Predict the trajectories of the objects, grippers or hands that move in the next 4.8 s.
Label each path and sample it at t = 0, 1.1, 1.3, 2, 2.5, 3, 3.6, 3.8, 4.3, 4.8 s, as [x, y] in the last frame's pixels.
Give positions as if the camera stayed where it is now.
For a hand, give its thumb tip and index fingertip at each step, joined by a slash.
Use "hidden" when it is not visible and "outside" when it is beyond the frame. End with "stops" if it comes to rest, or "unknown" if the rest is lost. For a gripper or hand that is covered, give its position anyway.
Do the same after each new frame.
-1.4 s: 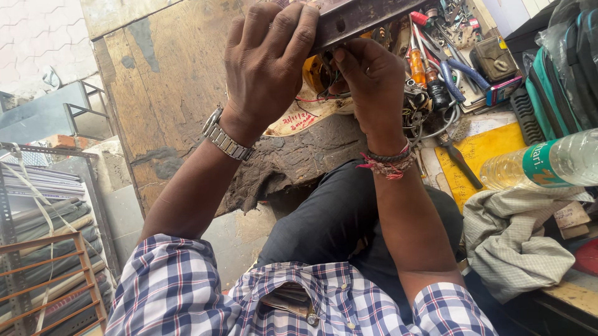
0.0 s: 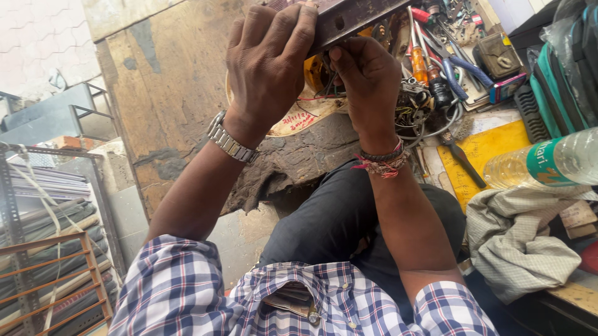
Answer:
purple plastic appliance base cover with vents: [338, 16] [342, 17] [342, 17] [319, 15] [313, 39] [316, 54] [315, 63] [316, 64] [311, 67] [311, 66]
left hand: [303, 38]/[308, 9] [302, 38]/[310, 5] [303, 39]/[310, 8] [287, 36]/[288, 12] [306, 88]/[304, 65] [235, 49]/[218, 28] [231, 48]/[234, 33] [234, 50]/[237, 35] [234, 58]/[236, 43] [242, 62]/[238, 43]
right hand: [333, 49]/[331, 50] [336, 56]/[336, 50] [337, 56]/[336, 51] [377, 50]/[381, 41] [375, 69]/[409, 11] [371, 78]/[414, 9] [381, 82]/[418, 29] [379, 81]/[417, 31] [373, 88]/[406, 38] [377, 98]/[405, 41]

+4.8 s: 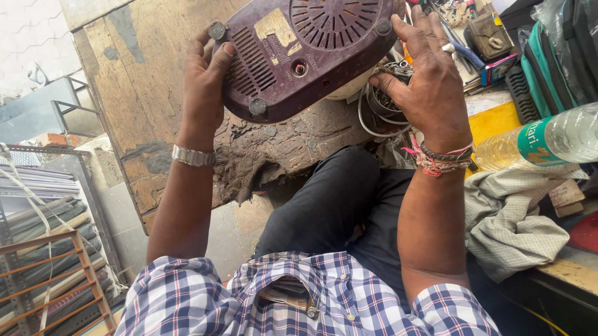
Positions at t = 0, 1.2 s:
right hand: [370, 82]/[398, 21] [356, 91]/[396, 14]

